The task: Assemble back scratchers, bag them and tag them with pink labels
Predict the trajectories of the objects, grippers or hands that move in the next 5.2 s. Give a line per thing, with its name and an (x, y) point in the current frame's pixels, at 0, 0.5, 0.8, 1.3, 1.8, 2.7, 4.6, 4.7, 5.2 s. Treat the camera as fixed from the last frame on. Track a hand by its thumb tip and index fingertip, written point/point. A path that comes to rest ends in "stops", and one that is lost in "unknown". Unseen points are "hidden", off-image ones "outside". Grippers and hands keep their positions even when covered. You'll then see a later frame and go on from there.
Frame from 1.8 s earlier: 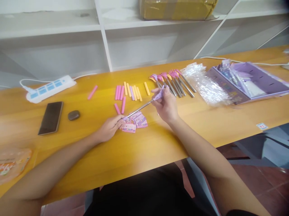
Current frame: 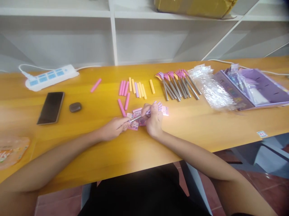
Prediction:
purple telescopic back scratcher: (139, 117) (137, 123) (137, 122) (135, 123) (133, 121) (106, 80) (128, 60) (121, 64) (122, 66)
left hand: (131, 123)/(124, 129) (132, 132)/(132, 132) (130, 131)/(127, 133) (128, 131)/(124, 132) (126, 130)/(122, 130) (94, 89)/(85, 99) unknown
right hand: (156, 103)/(144, 116) (153, 112)/(141, 125) (152, 112)/(140, 125) (148, 114)/(139, 126) (141, 108)/(138, 120) (139, 76)/(133, 49) (169, 44)/(168, 49) (148, 45)/(150, 58) (153, 51)/(142, 58)

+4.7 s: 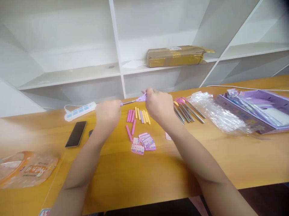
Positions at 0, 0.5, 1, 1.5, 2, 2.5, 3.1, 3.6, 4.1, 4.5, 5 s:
purple telescopic back scratcher: (128, 103) (128, 105) (132, 86) (139, 87) (144, 87) (135, 100) (129, 103) (134, 98) (154, 86) (154, 85) (165, 82)
left hand: (117, 108)/(118, 113) (116, 109)/(115, 114) (71, 95)/(75, 100) (69, 95)/(69, 99) (71, 93)/(76, 100) (117, 104)/(119, 109) (115, 106)/(117, 111) (113, 105)/(116, 108) (70, 96)/(69, 101) (70, 96)/(69, 101) (71, 97)/(71, 102)
right hand: (144, 92)/(147, 97) (147, 96)/(141, 99) (191, 77)/(186, 83) (217, 88)/(206, 82) (217, 84)/(209, 81) (156, 92)/(150, 96) (150, 99)/(143, 101) (161, 90)/(156, 95) (236, 81)/(228, 79) (236, 78)/(229, 68) (269, 60)/(259, 70)

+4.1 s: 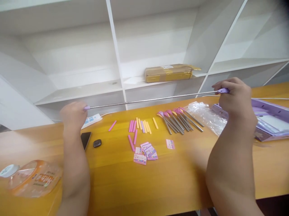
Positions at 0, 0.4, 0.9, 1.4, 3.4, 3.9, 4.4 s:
purple telescopic back scratcher: (152, 100) (151, 99) (160, 96) (137, 115) (135, 118) (134, 119) (131, 115)
clear plastic bag: hidden hidden hidden hidden hidden (233, 106) (220, 93)
left hand: (82, 109)/(81, 113) (82, 109)/(81, 113) (83, 110)/(83, 114) (127, 121)/(129, 123) (127, 124)/(129, 126) (129, 123)/(128, 127) (134, 119)/(132, 115)
right hand: (222, 94)/(215, 93) (221, 92)/(214, 84) (244, 77)/(241, 84) (155, 106)/(155, 108) unknown

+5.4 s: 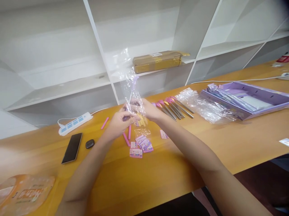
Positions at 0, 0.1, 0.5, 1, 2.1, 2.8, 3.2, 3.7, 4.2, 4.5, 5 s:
purple telescopic back scratcher: (131, 98) (133, 96) (157, 93) (147, 107) (138, 108) (123, 102) (112, 105) (108, 103) (102, 103) stops
clear plastic bag: (132, 93) (130, 92) (88, 90) (78, 94) (79, 88) (74, 92) (79, 97) (85, 98) (93, 100) (93, 99) (97, 99)
left hand: (141, 118)/(137, 122) (139, 116)/(136, 120) (106, 97)/(107, 103) (95, 96)/(100, 103) (121, 105)/(121, 104) (109, 101)/(109, 100) (120, 104)/(120, 104) (114, 102)/(114, 102) (126, 105)/(127, 106) (125, 106)/(124, 106) (123, 104)/(122, 105)
right hand: (125, 107)/(127, 110) (128, 100)/(129, 105) (153, 88)/(146, 91) (149, 111)/(153, 117) (139, 109)/(132, 97) (147, 107)/(153, 112) (138, 109)/(136, 105) (141, 107)/(143, 110) (134, 111)/(133, 98) (134, 114)/(130, 100) (145, 108)/(141, 107)

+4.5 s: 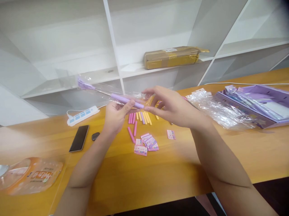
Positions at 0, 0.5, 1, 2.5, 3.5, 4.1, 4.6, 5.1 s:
purple telescopic back scratcher: (111, 95) (112, 95) (116, 96) (125, 99) (115, 120) (120, 115) (116, 114) (113, 115)
clear plastic bag: (105, 91) (108, 91) (115, 94) (118, 94) (112, 118) (112, 113) (107, 113) (101, 116)
left hand: (137, 100)/(135, 100) (135, 99)/(133, 99) (133, 98)/(131, 96) (149, 115)/(141, 105) (148, 114)/(140, 110) (148, 118)/(141, 114) (147, 115)/(140, 111) (148, 118)/(144, 111)
right hand: (145, 109)/(141, 95) (158, 105)/(153, 103) (160, 101)/(156, 104) (147, 103)/(145, 96) (145, 107)/(145, 94) (150, 114)/(144, 100) (146, 113)/(145, 103) (143, 115)/(148, 109)

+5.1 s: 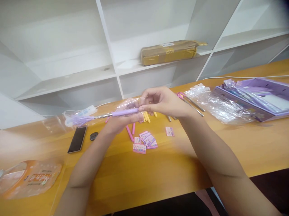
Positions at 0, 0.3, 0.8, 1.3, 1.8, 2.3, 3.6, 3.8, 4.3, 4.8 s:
purple telescopic back scratcher: (108, 115) (110, 114) (112, 114) (117, 82) (132, 114) (134, 125) (149, 186) (149, 185) (151, 189) (151, 189)
clear plastic bag: (96, 116) (102, 113) (104, 112) (112, 74) (131, 108) (135, 122) (149, 180) (149, 180) (150, 183) (150, 183)
left hand: (144, 116)/(141, 110) (147, 115)/(140, 110) (146, 115)/(142, 110) (137, 108)/(135, 100) (133, 101)/(130, 105) (136, 108)/(133, 111) (145, 149)/(146, 142) (143, 146)/(143, 136) (144, 149)/(144, 145) (145, 149)/(145, 144)
right hand: (138, 114)/(144, 107) (139, 113)/(145, 107) (137, 107)/(142, 104) (136, 100)/(143, 102) (140, 135)/(146, 134) (156, 119)/(153, 117) (173, 119)/(173, 120) (172, 124)/(171, 125) (174, 136)/(172, 132) (168, 134)/(169, 135)

